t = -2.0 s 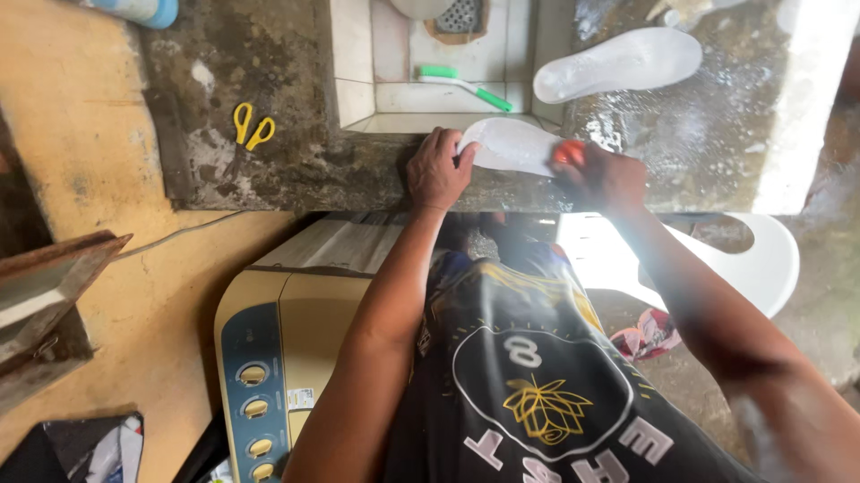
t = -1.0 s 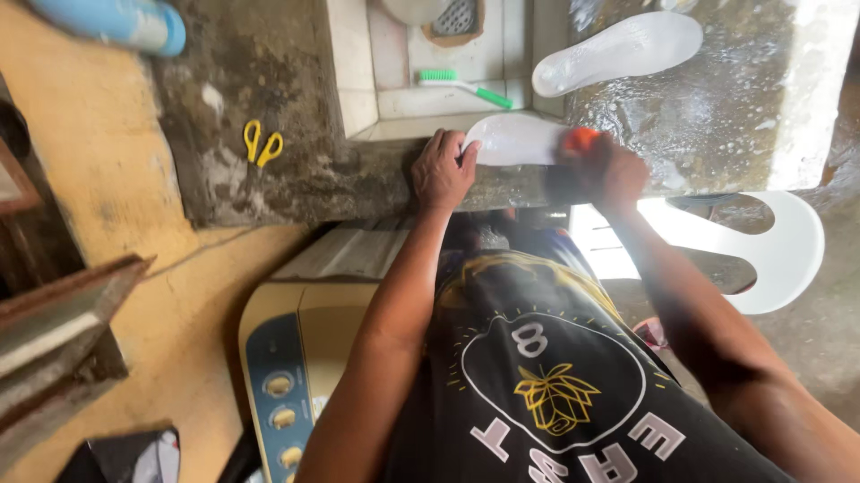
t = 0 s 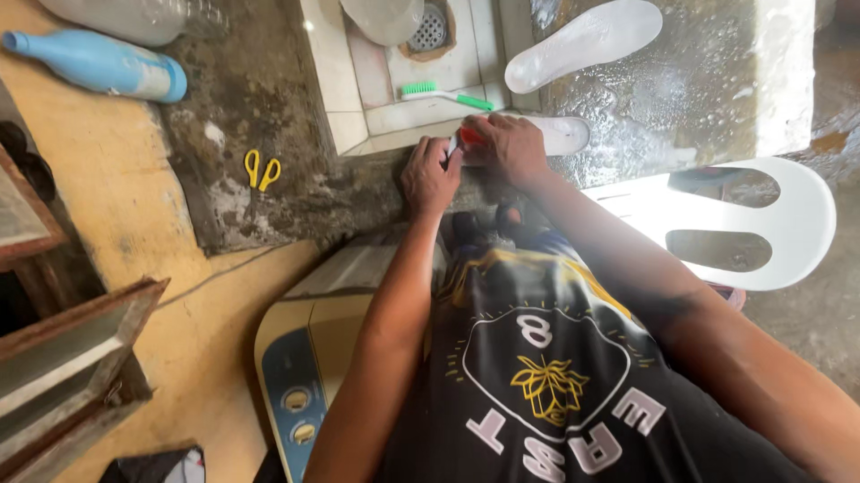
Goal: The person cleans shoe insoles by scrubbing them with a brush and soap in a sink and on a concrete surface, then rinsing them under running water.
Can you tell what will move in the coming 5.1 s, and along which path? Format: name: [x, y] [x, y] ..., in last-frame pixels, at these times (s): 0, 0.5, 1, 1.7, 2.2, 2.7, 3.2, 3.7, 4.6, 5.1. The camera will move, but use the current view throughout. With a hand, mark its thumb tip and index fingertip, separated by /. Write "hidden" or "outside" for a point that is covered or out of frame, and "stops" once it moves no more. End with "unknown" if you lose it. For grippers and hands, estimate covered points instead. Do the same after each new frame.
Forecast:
white shoe insole: [544, 134] [523, 127] [504, 125] [490, 120] [476, 110] [524, 117] [518, 121] [515, 122] [539, 110] [513, 120]
orange scrub brush: [470, 136] [480, 125] [522, 116] [528, 89] [489, 72] [488, 102] [488, 125] [542, 107] [669, 110] [542, 93]
left hand: [461, 150]/[447, 149] [462, 141]/[446, 142] [462, 139]/[444, 144] [465, 100]/[449, 106] [463, 104]/[442, 118] [467, 131]/[448, 135] [464, 134]/[446, 137] [463, 132]/[444, 136] [553, 91]/[547, 87] [523, 145]/[520, 126]
right hand: [493, 144]/[483, 115] [492, 137]/[501, 119] [524, 132]/[532, 116] [519, 102]/[532, 88] [485, 91]/[495, 75] [495, 121]/[489, 105] [489, 139]/[497, 124] [534, 120]/[536, 112] [671, 105]/[672, 114] [545, 118]/[553, 96]

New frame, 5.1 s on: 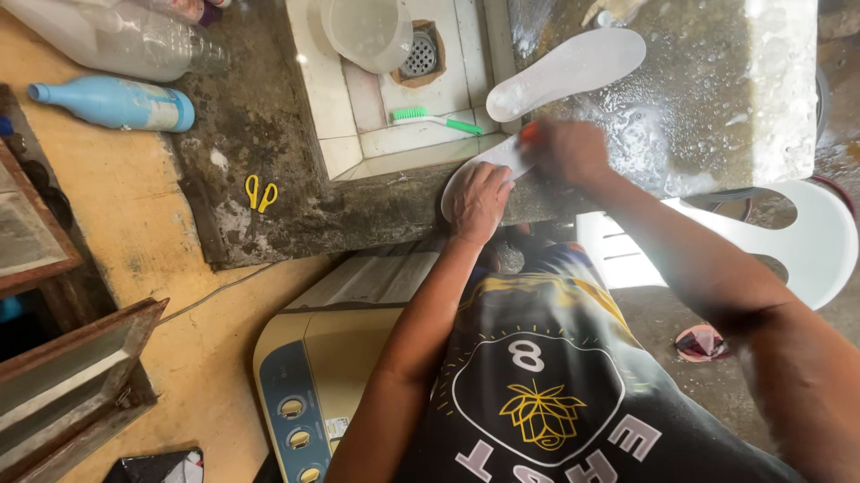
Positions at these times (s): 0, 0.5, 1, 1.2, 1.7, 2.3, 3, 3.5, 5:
white shoe insole: [500, 161] [493, 161] [505, 163] [493, 171] [503, 175] [512, 159] [540, 156] [537, 171] [545, 146]
orange scrub brush: [529, 134] [513, 150] [548, 115] [520, 140] [624, 97] [642, 176] [586, 133] [573, 139] [475, 179]
left hand: [511, 185]/[507, 167] [510, 187]/[512, 179] [499, 205]/[508, 189] [497, 205]/[506, 188] [505, 197]/[511, 185] [529, 95]/[523, 102] [481, 182]/[456, 186] [487, 196]/[461, 196] [481, 193]/[455, 192]
right hand: [532, 158]/[540, 137] [521, 153]/[533, 140] [529, 148]/[551, 134] [523, 153]/[538, 135] [607, 99]/[629, 98] [654, 157]/[649, 168] [579, 146]/[603, 141] [551, 154]/[559, 148] [476, 193]/[487, 173]

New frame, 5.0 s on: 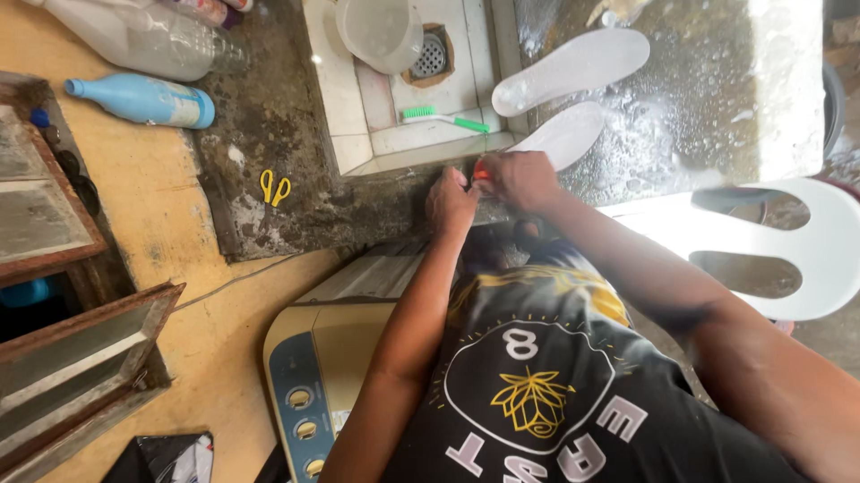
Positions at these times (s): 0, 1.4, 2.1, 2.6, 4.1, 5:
white shoe insole: [551, 142] [555, 145] [543, 157] [542, 157] [484, 171] [534, 149]
orange scrub brush: [481, 173] [486, 173] [597, 91] [618, 86] [488, 158] [589, 95]
right hand: [482, 187]/[493, 168] [498, 184]/[507, 162] [577, 114]/[594, 110] [600, 99]/[625, 89] [491, 173]/[496, 161] [581, 109]/[603, 114]

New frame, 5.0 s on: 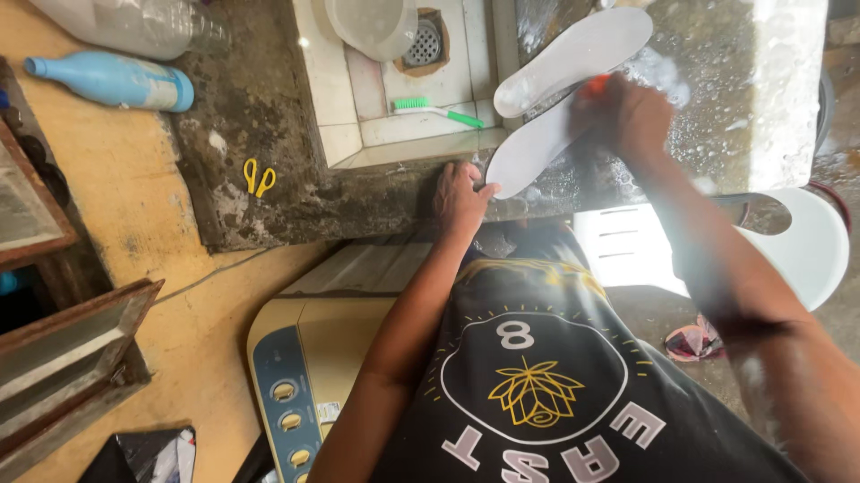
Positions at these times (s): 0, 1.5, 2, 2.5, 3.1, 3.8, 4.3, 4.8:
white shoe insole: [537, 144] [560, 129] [549, 148] [527, 173] [512, 177] [521, 169] [499, 175] [503, 173]
orange scrub brush: [595, 87] [513, 127] [606, 95] [462, 201] [551, 140] [480, 176] [517, 154] [373, 37]
left hand: [498, 189]/[475, 179] [498, 195]/[474, 189] [510, 185]/[492, 178] [449, 199]/[440, 201] [463, 200]/[443, 204] [463, 196]/[442, 202] [463, 192]/[443, 198] [460, 199]/[436, 205]
right hand: [587, 102]/[609, 108] [534, 145]/[536, 134] [595, 113]/[609, 104] [460, 214]/[462, 198] [532, 164]/[538, 154] [476, 193]/[477, 181] [520, 167]/[513, 165] [376, 49]/[381, 23]

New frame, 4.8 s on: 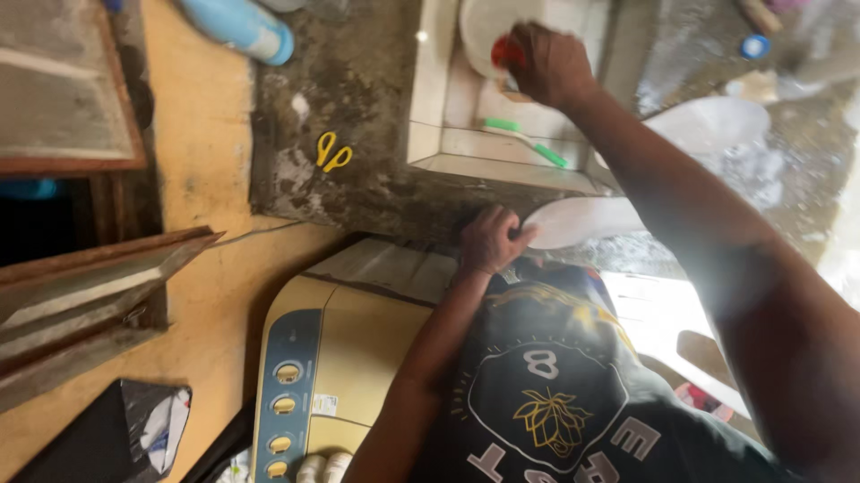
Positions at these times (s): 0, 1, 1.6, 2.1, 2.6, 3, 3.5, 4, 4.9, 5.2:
white shoe insole: [589, 219] [588, 229] [608, 225] [594, 218] [605, 215] [602, 213] [570, 222] [609, 209] [618, 210] [596, 216]
orange scrub brush: [505, 52] [582, 214] [662, 201] [637, 192] [673, 191] [663, 190] [584, 217] [575, 217] [570, 204] [648, 182]
left hand: [537, 230]/[511, 228] [547, 234]/[518, 235] [549, 234]/[522, 235] [559, 256]/[572, 231] [553, 250]/[575, 228] [555, 249]/[574, 226] [549, 253]/[559, 241] [554, 251]/[567, 232] [559, 251]/[557, 247] [564, 249]/[576, 232]
right hand: [505, 64]/[519, 42] [580, 231]/[575, 221] [650, 217]/[655, 218] [624, 210]/[636, 204] [638, 203]/[641, 194] [643, 210]/[653, 207] [588, 228]/[596, 222] [582, 243]/[591, 226] [569, 218]/[587, 206] [628, 196]/[645, 189]

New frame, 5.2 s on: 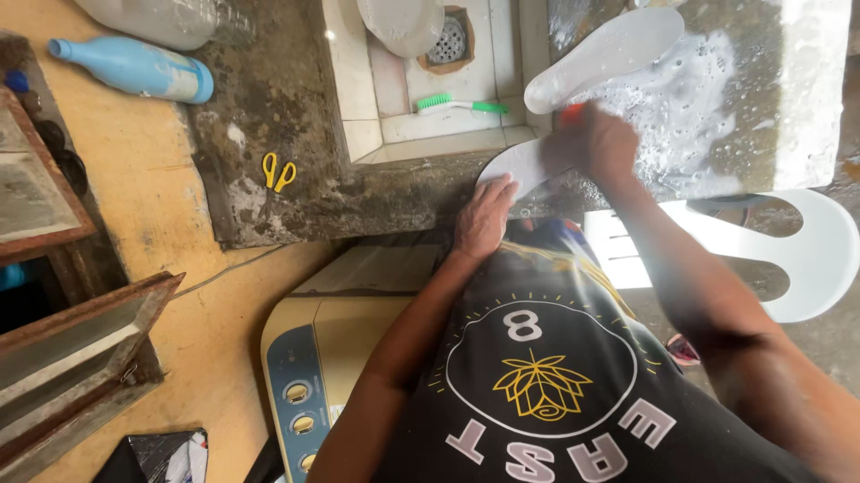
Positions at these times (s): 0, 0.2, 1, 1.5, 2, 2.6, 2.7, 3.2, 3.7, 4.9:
white shoe insole: [531, 162] [519, 161] [526, 157] [567, 139] [575, 127] [573, 132] [564, 130] [579, 136] [551, 157] [368, 202]
orange scrub brush: [572, 114] [536, 145] [528, 136] [699, 122] [688, 169] [530, 155] [503, 158] [526, 160] [556, 126] [607, 134]
left hand: [510, 204]/[516, 184] [505, 203]/[512, 184] [503, 202]/[509, 184] [558, 150]/[557, 115] [593, 63]/[577, 68] [511, 181]/[492, 186] [500, 176]/[489, 181] [515, 186]/[497, 182] [523, 186]/[498, 185] [319, 190]/[298, 188]
right hand: [557, 133]/[574, 122] [534, 169]/[547, 153] [528, 154]/[536, 141] [701, 109]/[697, 130] [695, 156]/[685, 167] [529, 169]/[537, 155] [506, 179]/[516, 162] [526, 186]/[536, 169] [552, 138]/[570, 129] [598, 139]/[617, 149]

